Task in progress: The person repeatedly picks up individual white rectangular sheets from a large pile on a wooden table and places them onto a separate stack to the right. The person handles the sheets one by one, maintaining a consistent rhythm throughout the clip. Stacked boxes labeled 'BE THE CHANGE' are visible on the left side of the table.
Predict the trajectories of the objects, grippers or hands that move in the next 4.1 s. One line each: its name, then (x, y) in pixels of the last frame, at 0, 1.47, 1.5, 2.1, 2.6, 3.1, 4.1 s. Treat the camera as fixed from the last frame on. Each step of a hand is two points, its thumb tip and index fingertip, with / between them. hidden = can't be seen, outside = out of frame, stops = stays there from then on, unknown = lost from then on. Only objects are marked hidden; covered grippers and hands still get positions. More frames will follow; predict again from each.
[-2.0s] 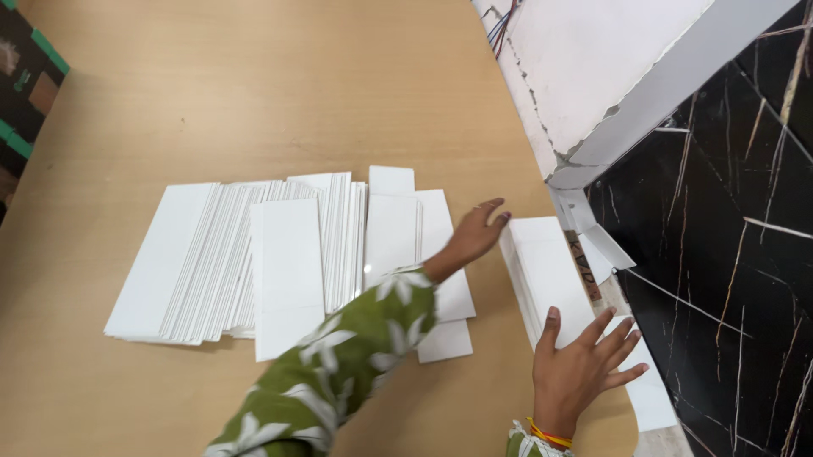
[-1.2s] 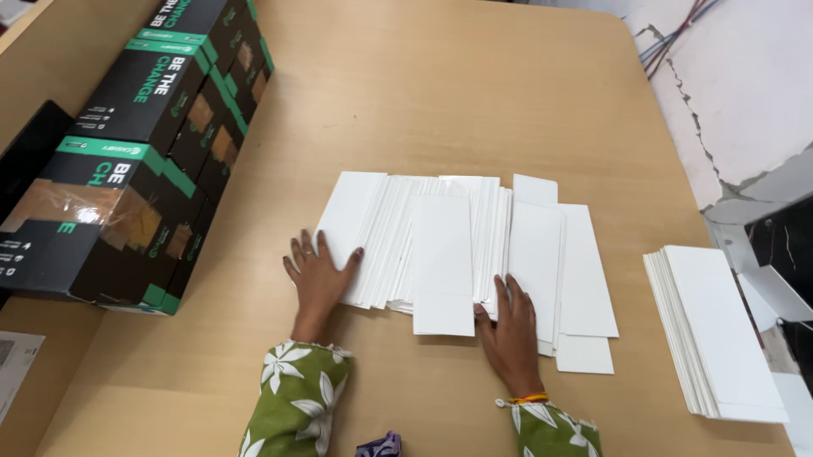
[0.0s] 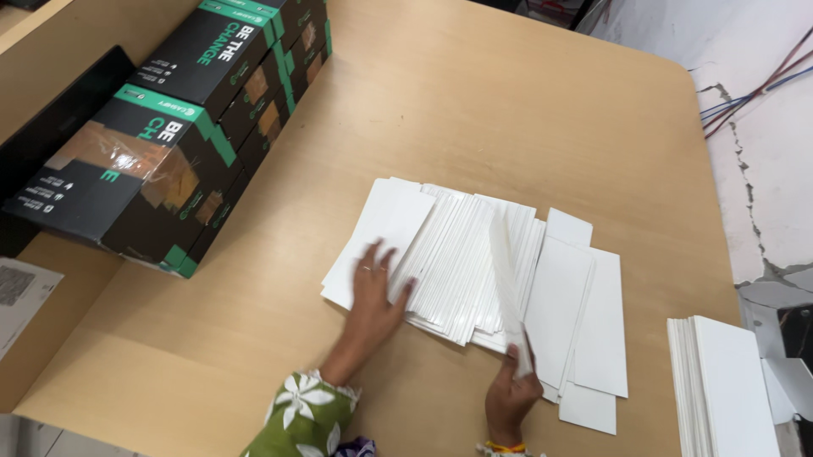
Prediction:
bunch of white rectangular sheets: (508, 289) (471, 305) (470, 305) (470, 305) (500, 298) (515, 281) (459, 276)
left hand: (411, 281)/(391, 248) (425, 274)/(406, 241) (413, 263)/(389, 229) (369, 273)/(363, 249) (464, 319)/(459, 288) (469, 293)/(464, 257) (493, 320)/(448, 251)
right hand: (510, 349)/(519, 329) (481, 321)/(482, 307) (481, 320)/(481, 307) (481, 321)/(480, 310) (508, 321)/(507, 305) (505, 310)/(521, 288) (467, 324)/(471, 303)

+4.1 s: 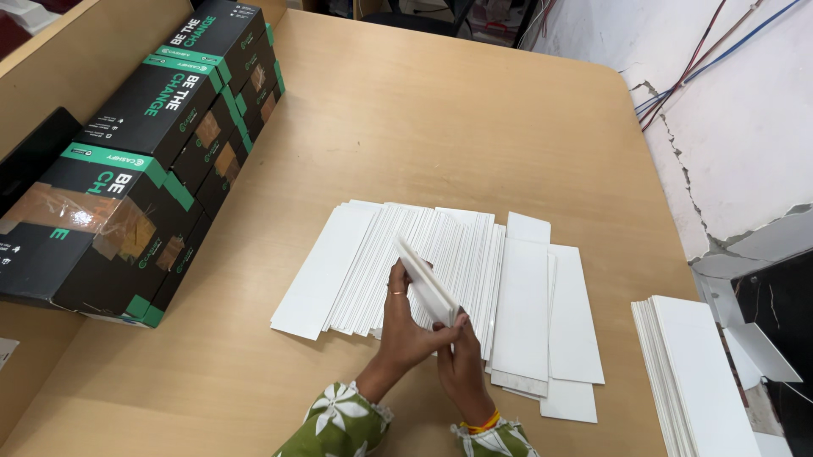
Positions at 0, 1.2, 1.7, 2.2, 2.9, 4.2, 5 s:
bunch of white rectangular sheets: (427, 282) (527, 298) (751, 334) (751, 349) (746, 340) (703, 337) (703, 337)
bunch of white rectangular sheets: hidden hidden hidden hidden (337, 259) (363, 282) (495, 309)
left hand: (460, 319)/(409, 258) (502, 392)/(502, 305) (459, 319)/(446, 279) (458, 316)/(446, 280) (456, 316)/(444, 280) (356, 292)/(356, 277) (451, 320)/(456, 300)
right hand: (442, 328)/(443, 307) (482, 401)/(506, 323) (672, 412)/(760, 398) (707, 414)/(778, 417) (686, 399)/(772, 394) (480, 341)/(491, 325) (484, 326)/(489, 306)

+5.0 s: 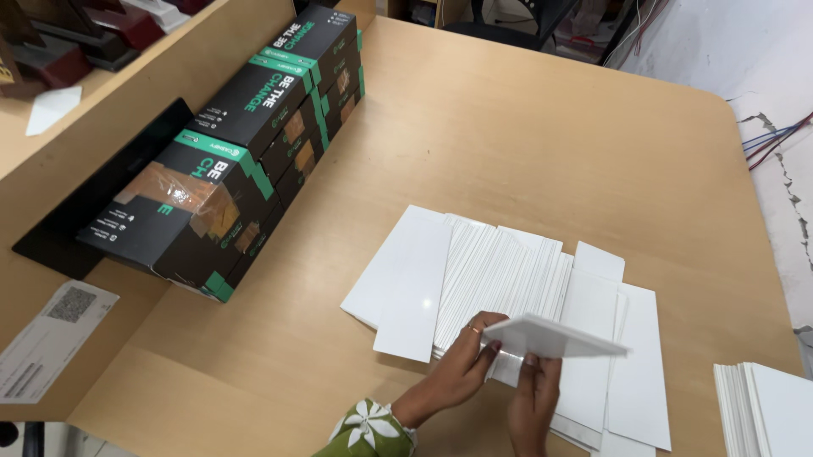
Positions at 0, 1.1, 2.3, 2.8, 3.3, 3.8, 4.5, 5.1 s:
bunch of white rectangular sheets: (546, 343) (521, 306) outside outside outside stops
bunch of white rectangular sheets: (413, 286) (413, 286) (413, 286) (413, 286) (413, 286) (419, 273) (527, 362) (527, 382)
left hand: (496, 345)/(504, 325) (515, 367)/(484, 288) (507, 348)/(507, 307) (504, 347)/(504, 307) (489, 346)/(481, 307) (431, 314)/(395, 263) (484, 357)/(501, 346) (401, 297)/(369, 258)
right hand: (530, 357)/(538, 336) (494, 386)/(503, 358) outside outside (691, 446)/(736, 442) (482, 388)/(488, 366) (514, 379)/(513, 364) (528, 387)/(528, 381)

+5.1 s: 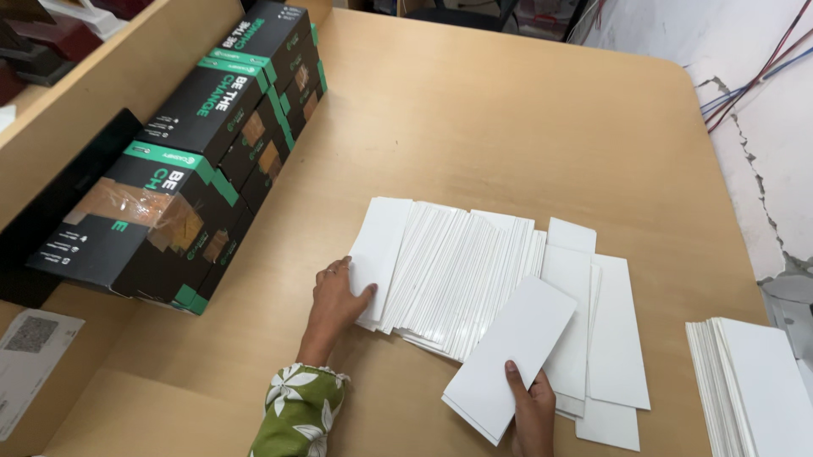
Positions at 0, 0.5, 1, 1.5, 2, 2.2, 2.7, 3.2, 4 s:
bunch of white rectangular sheets: (511, 359) (516, 359) (521, 355) (526, 355) (525, 335) (500, 324) (489, 313) (500, 315) (568, 320)
left hand: (380, 290)/(345, 254) (399, 307)/(364, 263) (372, 297)/(374, 277) (429, 315)/(429, 300) (407, 302)/(404, 290) (394, 314)/(393, 298) (430, 344)/(421, 314) (427, 324)/(412, 298) (402, 293)/(384, 266)
right hand: (511, 364)/(511, 359) (516, 363)/(512, 358) (522, 360)/(516, 356) (528, 359)/(523, 355) (528, 344)/(520, 335) (501, 330)/(492, 326) (493, 320)/(489, 314) (497, 330)/(500, 316) (560, 339)/(566, 321)

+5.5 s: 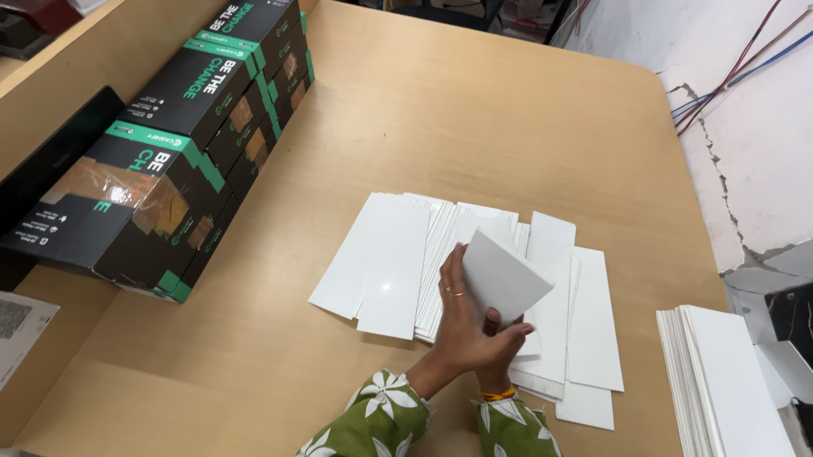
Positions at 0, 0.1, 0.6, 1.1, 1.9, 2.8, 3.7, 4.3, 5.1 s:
bunch of white rectangular sheets: (503, 279) (503, 278) (494, 288) (481, 315) (781, 411) (745, 389) stops
bunch of white rectangular sheets: (506, 274) (506, 274) (506, 274) (506, 274) (506, 274) (506, 274) (496, 294) (509, 322) (526, 275)
left hand: (526, 329)/(456, 250) (529, 315)/(462, 239) (505, 339)/(462, 257) (498, 389)/(497, 299) (472, 316)/(461, 275) (469, 315)/(458, 274) (404, 296)/(360, 257) (421, 306)/(385, 270) (470, 306)/(471, 278)
right hand: (491, 312)/(505, 291) (484, 313)/(501, 290) (477, 340)/(478, 329) (470, 396)/(502, 327) (736, 456)/outside (718, 433)/(798, 422) (491, 331)/(527, 323) (521, 359)/(526, 345) (504, 315)/(516, 300)

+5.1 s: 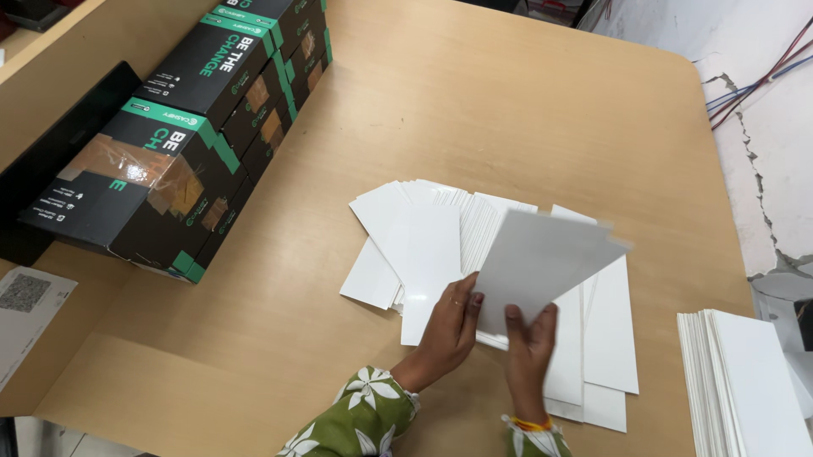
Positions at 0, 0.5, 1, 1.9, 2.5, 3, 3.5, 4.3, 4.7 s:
bunch of white rectangular sheets: (540, 269) (500, 289) (478, 303) (528, 311) (503, 251) (477, 286) (515, 306) (762, 389) (761, 389)
left hand: (479, 298)/(481, 269) (450, 287)/(416, 248) (463, 314)/(443, 280) (480, 298)/(460, 262) (516, 325)/(457, 252) (496, 325)/(453, 252) (533, 375)/(539, 299) (473, 294)/(462, 253) (474, 295)/(463, 253)
right hand: (513, 308)/(526, 293) (503, 314)/(508, 301) (474, 330)/(503, 314) (532, 339)/(541, 327) (488, 305)/(497, 292) (474, 331)/(475, 318) (515, 398)/(535, 325) (726, 428)/(794, 433) (723, 427)/(792, 435)

